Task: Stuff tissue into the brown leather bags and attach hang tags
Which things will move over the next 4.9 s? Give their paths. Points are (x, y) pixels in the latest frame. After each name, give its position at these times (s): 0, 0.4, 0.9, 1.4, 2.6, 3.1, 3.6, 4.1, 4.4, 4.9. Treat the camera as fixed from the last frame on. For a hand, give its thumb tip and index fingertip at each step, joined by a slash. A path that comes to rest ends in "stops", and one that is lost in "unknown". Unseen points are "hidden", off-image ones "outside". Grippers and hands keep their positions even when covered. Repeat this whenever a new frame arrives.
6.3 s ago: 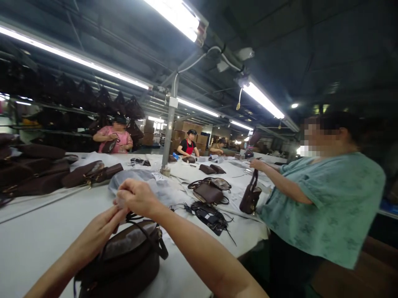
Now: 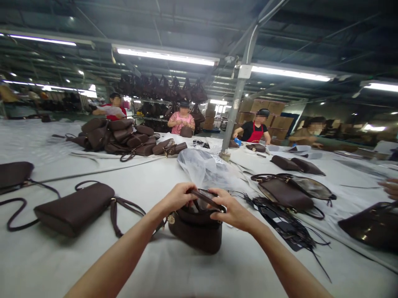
brown leather bag with gold charm: (197, 223) (195, 222) (198, 221) (199, 221) (194, 224) (197, 234) (204, 240) (209, 247) (215, 251) (206, 244)
black hang tag with white label: hidden hidden (153, 226) (154, 224) (151, 228) (152, 226) (160, 225) (158, 226) (166, 233) (161, 232)
left hand: (193, 196)/(197, 197) (183, 194)/(187, 191) (201, 206)/(203, 208) (212, 216)/(214, 215) (213, 214)/(219, 214) (200, 203)/(205, 207) (209, 212)/(213, 217) (201, 211)/(204, 215) (203, 220)/(206, 217) (198, 227)/(201, 221)
right hand: (214, 216)/(207, 208) (210, 217)/(206, 215) (213, 198)/(205, 196) (220, 215)/(218, 200) (207, 219)/(209, 207) (209, 221)/(213, 220) (221, 231)/(218, 216) (222, 224)/(217, 224) (233, 228)/(231, 227) (220, 223)/(212, 211)

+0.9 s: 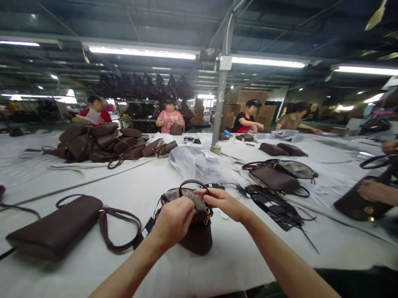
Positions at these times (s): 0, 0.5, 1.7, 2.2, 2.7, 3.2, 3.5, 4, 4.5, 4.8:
brown leather bag with gold charm: (190, 222) (192, 221) (188, 224) (191, 234) (198, 240) (203, 245) (209, 249) (199, 244) (220, 252) (225, 250)
black hang tag with white label: (144, 233) (146, 231) (144, 236) (145, 234) (152, 232) (151, 232) (160, 239) (153, 239) (171, 252) (175, 253)
left hand: (191, 206)/(194, 207) (204, 213)/(206, 212) (206, 211)/(212, 210) (191, 202)/(196, 205) (200, 210)/(205, 215) (192, 210)/(196, 214) (195, 219)/(198, 216) (191, 227)/(193, 221) (218, 253)/(216, 253) (223, 246)/(223, 249)
right hand: (202, 196)/(196, 195) (211, 212)/(209, 197) (200, 217)/(201, 204) (202, 219)/(206, 217) (214, 227)/(211, 212) (215, 221)/(210, 221) (226, 222)/(224, 222) (212, 220)/(203, 209) (230, 228)/(227, 233) (229, 219)/(232, 224)

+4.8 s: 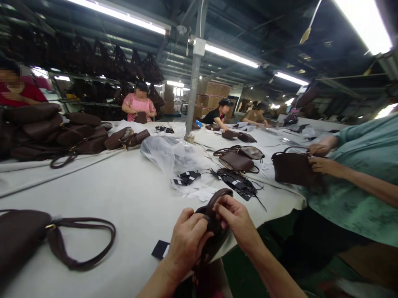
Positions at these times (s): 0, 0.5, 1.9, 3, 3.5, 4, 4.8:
brown leather bag with gold charm: (213, 232) (225, 227) (218, 229) (223, 220) (223, 225) (226, 227) (204, 226)
black hang tag with white label: (162, 250) (178, 251) (173, 252) (176, 251) (177, 252) (176, 254) (159, 255)
left hand: (211, 229)/(210, 232) (229, 247)/(232, 240) (215, 234)/(214, 222) (213, 227)/(218, 220) (214, 225)/(217, 221) (217, 228)/(223, 224) (196, 224)/(205, 215)
right hand: (214, 203)/(215, 207) (229, 218)/(233, 231) (218, 211)/(222, 220) unknown

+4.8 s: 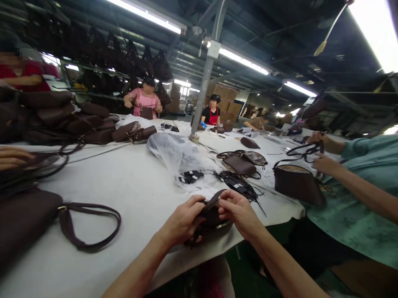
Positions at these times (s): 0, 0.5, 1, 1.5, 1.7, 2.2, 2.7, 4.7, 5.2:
brown leather bag with gold charm: (210, 221) (205, 220) (199, 227) (204, 233) (198, 231) (215, 230) (209, 223) hidden hidden
black hang tag with white label: (166, 243) (156, 243) hidden hidden hidden (165, 260) (159, 256) hidden hidden
brown leather bag with gold charm: (25, 223) (25, 223) (25, 223) (25, 223) (25, 223) (25, 223) (25, 223) outside outside
left hand: (202, 219)/(211, 211) (201, 217)/(199, 198) (196, 221)/(205, 206) (196, 217)/(199, 207) (195, 220)/(194, 215) (214, 247)/(207, 220) (208, 230)/(208, 211) outside outside
right hand: (218, 199)/(223, 199) (210, 199)/(216, 200) (206, 204)/(212, 205) (199, 201)/(205, 202) (203, 201)/(208, 202) (216, 224)/(220, 224) (206, 215)/(207, 214) (135, 219)/(131, 218) (18, 254)/(1, 233)

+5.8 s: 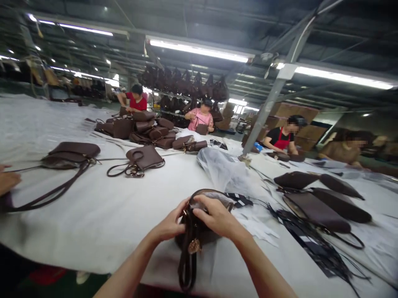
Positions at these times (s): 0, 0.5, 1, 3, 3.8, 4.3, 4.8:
brown leather bag with gold charm: (204, 219) (212, 216) (192, 194) (195, 225) stops
black hang tag with white label: hidden hidden hidden (282, 195) (291, 232) outside (189, 246)
left hand: (192, 231)/(196, 198) (203, 223)/(202, 206) (181, 192)/(179, 185) (206, 216)/(204, 192) (261, 242)/(263, 242) (232, 281)/(227, 288) (180, 265)/(175, 282)
right hand: (196, 209)/(191, 203) (195, 248)/(195, 241) (255, 258)/(251, 258) (282, 194)/(275, 196) (288, 231)/(273, 227) (232, 284)/(212, 243) (178, 267)/(179, 276)

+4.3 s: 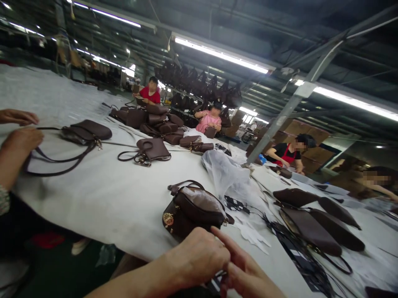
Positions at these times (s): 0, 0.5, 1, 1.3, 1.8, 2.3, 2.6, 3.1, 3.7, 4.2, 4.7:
brown leather bag with gold charm: (194, 215) (194, 215) (187, 221) (188, 216) (185, 214) stops
black hang tag with white label: (216, 282) (191, 229) (175, 193) (182, 185) hidden hidden hidden hidden hidden hidden hidden
left hand: (226, 264)/(220, 269) (183, 241)/(176, 255) (179, 189)/(180, 191) (168, 191)/(171, 193) (168, 197)/(170, 194) (167, 194)/(172, 192) (169, 191)/(174, 189) (170, 197)/(176, 192) (154, 198)/(155, 200) (165, 189)/(164, 188) (167, 189)/(165, 191)
right hand: (228, 263)/(211, 231) (181, 242)/(180, 251) (175, 195)/(177, 204) (189, 179)/(192, 181) (176, 189)/(179, 196) (177, 189)/(181, 194) (175, 190)/(178, 196) (175, 192)/(181, 195) (168, 189)/(166, 194) (168, 189)/(169, 195) (169, 189)/(170, 194)

